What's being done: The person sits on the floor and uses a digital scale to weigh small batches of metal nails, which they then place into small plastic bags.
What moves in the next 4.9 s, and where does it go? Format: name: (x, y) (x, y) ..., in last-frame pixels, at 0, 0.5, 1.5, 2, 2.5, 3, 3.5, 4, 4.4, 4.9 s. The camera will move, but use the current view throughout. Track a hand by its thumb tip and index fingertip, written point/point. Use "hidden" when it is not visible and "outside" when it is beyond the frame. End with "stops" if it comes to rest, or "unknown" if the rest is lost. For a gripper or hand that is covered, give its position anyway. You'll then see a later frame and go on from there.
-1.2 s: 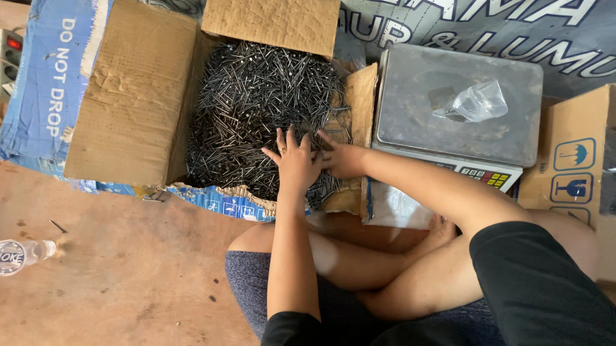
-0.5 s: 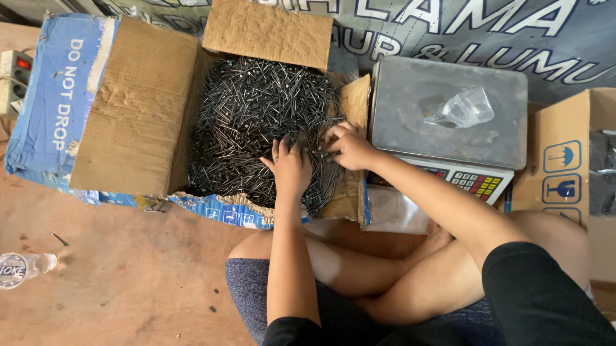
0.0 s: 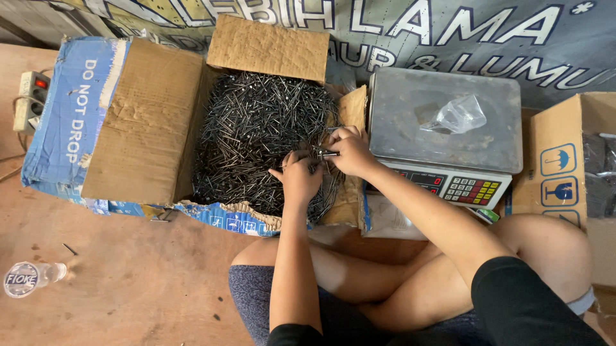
small bunch of metal nails: (324, 153) (326, 142) (324, 144) (322, 150) (331, 144) (334, 140) (367, 123) (494, 92) (461, 112) (461, 116)
small clear plastic bag: (458, 114) (458, 114) (458, 114) (458, 114) (458, 114) (458, 114) (458, 114) (458, 114) (442, 121) (442, 123)
left hand: (324, 169)/(320, 167) (314, 158)/(312, 159) (326, 157)/(321, 152) (325, 157)/(320, 153) (325, 162)/(326, 141) (325, 161)/(310, 138) (329, 169)/(318, 143) (461, 129)/(478, 112) (453, 114)/(458, 113) (455, 109)/(454, 110)
right hand: (319, 163)/(322, 154) (320, 149)/(321, 145) (320, 157)/(319, 153) (319, 162)/(320, 164) (317, 151)/(316, 150) (320, 143)/(317, 145) (363, 141)/(362, 138) (473, 98)/(477, 95) (454, 123)/(453, 116) (470, 130)/(459, 118)

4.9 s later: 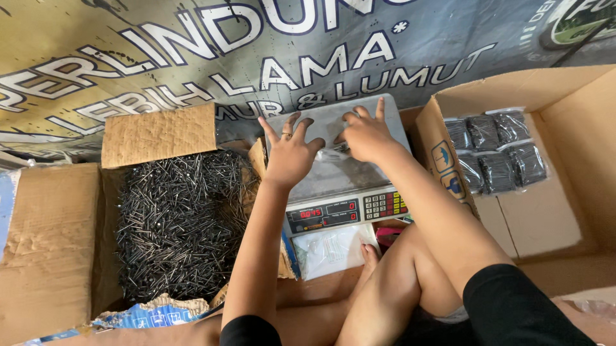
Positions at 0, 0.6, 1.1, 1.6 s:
left hand: (321, 150)/(321, 150) (331, 160)/(336, 159) (323, 158)/(327, 158) (321, 157)/(324, 159)

